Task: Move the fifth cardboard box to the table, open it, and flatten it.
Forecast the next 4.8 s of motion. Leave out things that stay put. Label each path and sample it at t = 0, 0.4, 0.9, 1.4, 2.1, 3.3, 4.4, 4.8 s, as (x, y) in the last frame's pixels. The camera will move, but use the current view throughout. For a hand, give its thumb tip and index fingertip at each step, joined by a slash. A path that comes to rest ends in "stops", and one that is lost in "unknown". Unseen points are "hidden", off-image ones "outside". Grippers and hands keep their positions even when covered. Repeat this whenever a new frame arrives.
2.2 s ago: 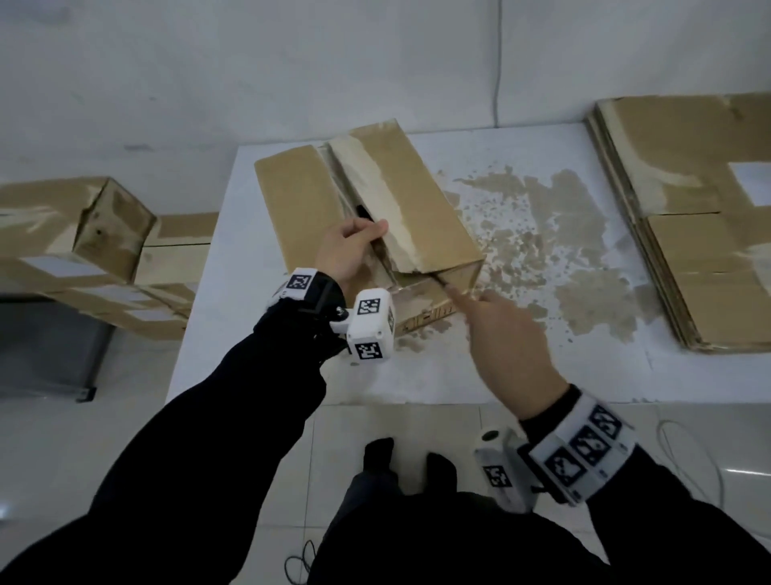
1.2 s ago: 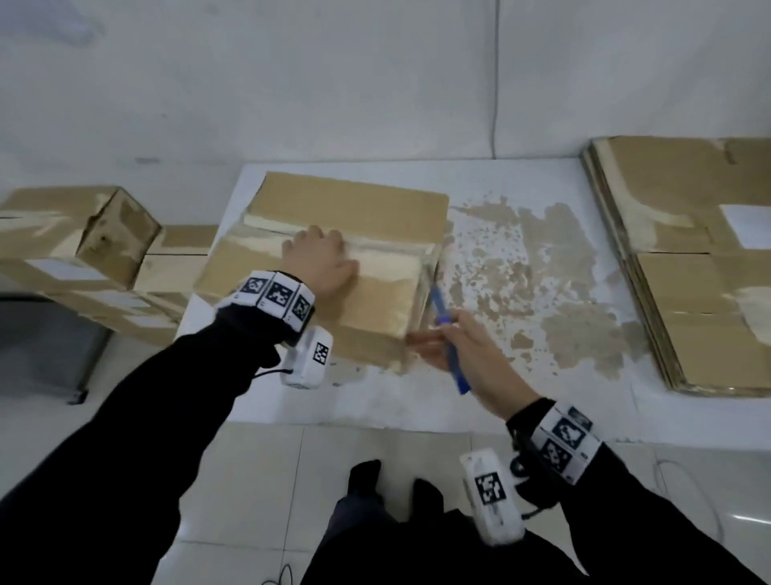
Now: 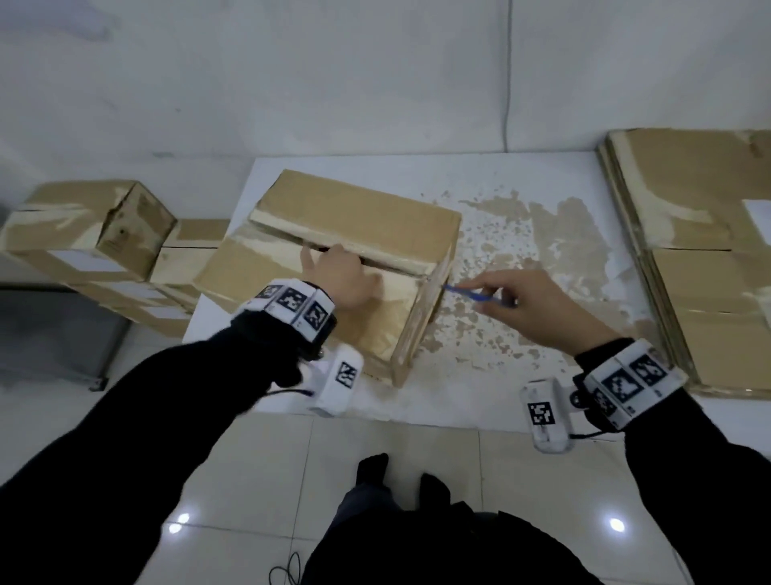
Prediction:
brown cardboard box with shipping labels: (335, 271) (335, 268) (329, 265) (328, 266) (341, 277) (316, 251) (315, 272) (361, 218)
blue utility knife: (476, 296) (464, 295) (461, 280) (473, 265) (547, 322) stops
left hand: (374, 265)/(355, 281) (374, 240)/(372, 259) (375, 240)/(374, 249) (371, 241)/(375, 250) (350, 219)/(357, 227) (331, 339)/(326, 334) (222, 311)/(227, 263) (359, 196)/(354, 115)
right hand: (473, 301)/(455, 287) (474, 302)/(453, 289) (475, 295)/(458, 271) (490, 273)/(472, 260) (446, 285)/(433, 281) (388, 244)/(411, 251) (429, 316)/(424, 309) (405, 350)/(456, 329)

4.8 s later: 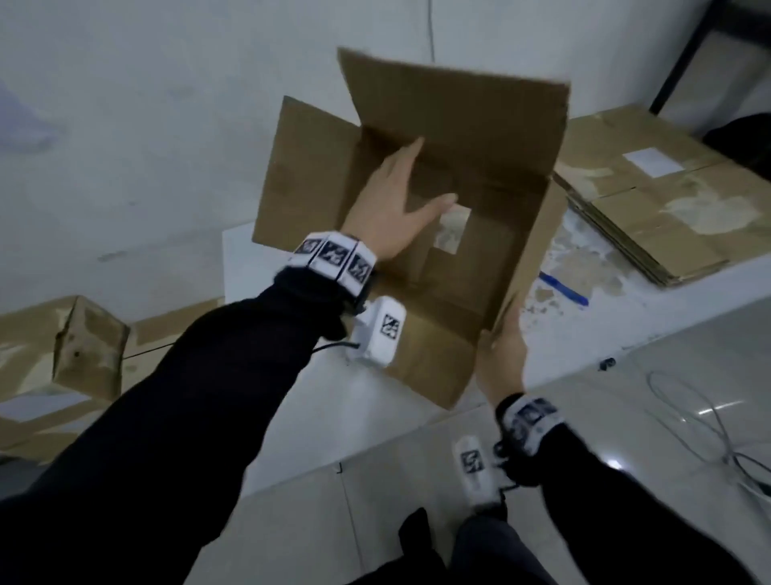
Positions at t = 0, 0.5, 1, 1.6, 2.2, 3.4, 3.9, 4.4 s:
brown cardboard box with shipping labels: (428, 223) (425, 252) (471, 239) (524, 208) (477, 215) (462, 263) (418, 273) (404, 272)
left hand: (452, 193)/(414, 138) (531, 214)/(483, 165) (472, 262)/(458, 185) (499, 163)/(474, 141) (455, 207)/(423, 201) (463, 239)/(425, 206) (425, 289)/(414, 245) (382, 316)/(364, 311)
right hand: (488, 327)/(523, 292) (488, 348)/(498, 323) (565, 220)/(550, 228) (507, 225)/(493, 186) (494, 229)/(483, 197) (506, 268)/(504, 267) (481, 290)/(482, 272) (449, 295)/(452, 285)

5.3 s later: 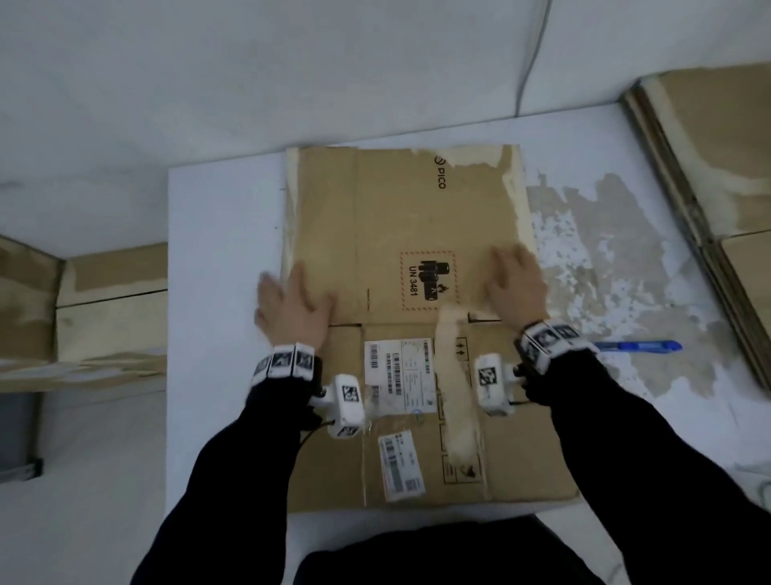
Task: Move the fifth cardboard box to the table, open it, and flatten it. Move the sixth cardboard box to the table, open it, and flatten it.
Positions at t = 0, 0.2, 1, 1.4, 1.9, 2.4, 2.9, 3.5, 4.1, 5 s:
brown cardboard box with shipping labels: (416, 323) (420, 338) (673, 274) outside outside outside outside stops
brown cardboard box with torn tape marks: (27, 296) (27, 296) (27, 296) (27, 296) (27, 296) (27, 296) (27, 296) (27, 296) (27, 296) (10, 299)
left hand: (331, 293)/(298, 263) (307, 311)/(278, 313) (491, 229)/(500, 228) (727, 202)/(713, 196) outside/(733, 195) outside/(743, 278) outside outside outside outside
right hand: (491, 277)/(499, 246) (513, 300)/(543, 296) outside outside outside outside (623, 567)/(611, 569) (378, 576)/outside outside outside

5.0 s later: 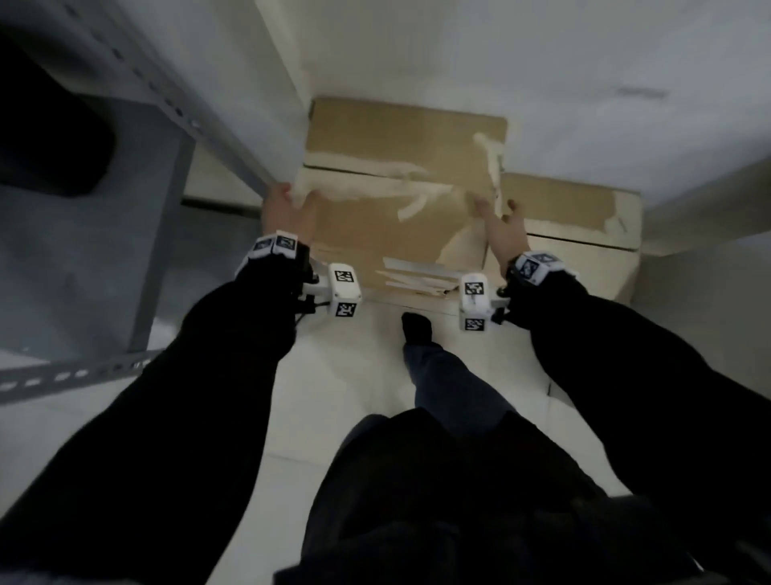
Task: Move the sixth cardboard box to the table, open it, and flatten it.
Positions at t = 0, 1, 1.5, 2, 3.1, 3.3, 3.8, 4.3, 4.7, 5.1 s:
brown cardboard box with torn tape marks: (400, 193) (599, 233) outside outside outside outside outside outside outside outside
left hand: (315, 193)/(294, 195) (488, 344)/(465, 312) outside outside outside outside outside unknown
right hand: (477, 197)/(506, 206) outside outside outside outside outside outside outside outside outside

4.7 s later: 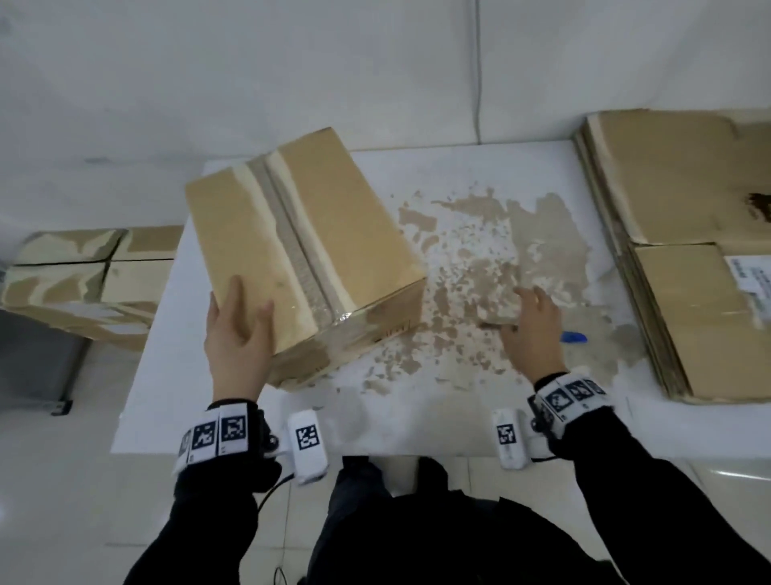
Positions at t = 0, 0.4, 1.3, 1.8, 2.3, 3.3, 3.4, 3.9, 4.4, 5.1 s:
blue utility knife: (548, 333) (495, 281) (271, 168) (265, 177) (298, 231) (347, 346) (352, 352) (352, 344) (350, 339) (319, 380)
brown cardboard box with torn tape marks: (307, 256) (305, 255) (263, 255) (260, 255) (285, 254) (278, 266) (283, 265) (284, 264) (280, 262) (272, 264)
left hand: (266, 299)/(233, 276) (265, 304)/(240, 276) (231, 232)/(234, 201) (228, 234)/(232, 199) (247, 233)/(232, 196) (298, 307)/(318, 293) (297, 308)/(321, 287) (311, 301)/(310, 297) (307, 290)/(306, 290) (305, 275)/(306, 279)
right hand: (505, 322)/(512, 291) (498, 294)/(504, 293) (279, 170)/(291, 180) (268, 167)/(282, 179) (303, 231)/(309, 233) (353, 356)/(352, 338) (358, 362)/(355, 338) (359, 352)/(350, 350) (358, 345)/(346, 345) (337, 383)/(320, 379)

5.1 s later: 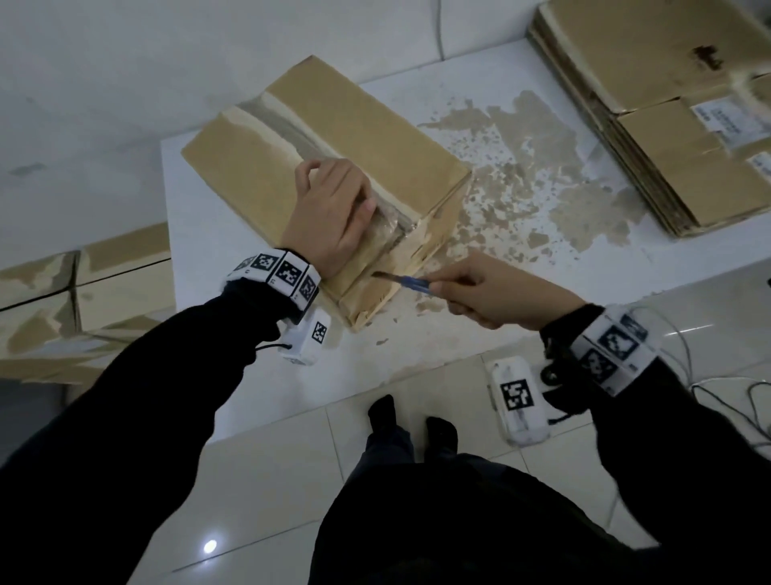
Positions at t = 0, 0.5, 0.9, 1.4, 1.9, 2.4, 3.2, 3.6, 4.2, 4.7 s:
blue utility knife: (416, 285) (450, 254) (455, 248) (473, 241) (533, 142) (480, 236) (483, 208) (530, 187) (511, 166) (570, 260)
brown cardboard box with torn tape marks: (329, 191) (337, 187) (344, 188) (350, 184) (346, 208) (313, 232) (331, 237) (331, 232) (334, 226) (344, 240)
left hand: (369, 190)/(362, 201) (372, 202)/(381, 219) (403, 197)/(394, 216) (408, 182)/(396, 207) (251, 225)/(241, 223) (400, 205)/(382, 195) (412, 211)/(392, 212) (408, 208)/(396, 204) (388, 187)/(367, 195) (367, 179)/(357, 187)
right hand: (433, 283)/(411, 287) (455, 256)/(437, 241) (461, 247)/(440, 233) (479, 239)/(457, 227) (531, 155)/(519, 165) (463, 226)/(454, 232) (482, 209)/(462, 205) (528, 194)/(511, 184) (518, 174)/(499, 165) (476, 232)/(458, 226)

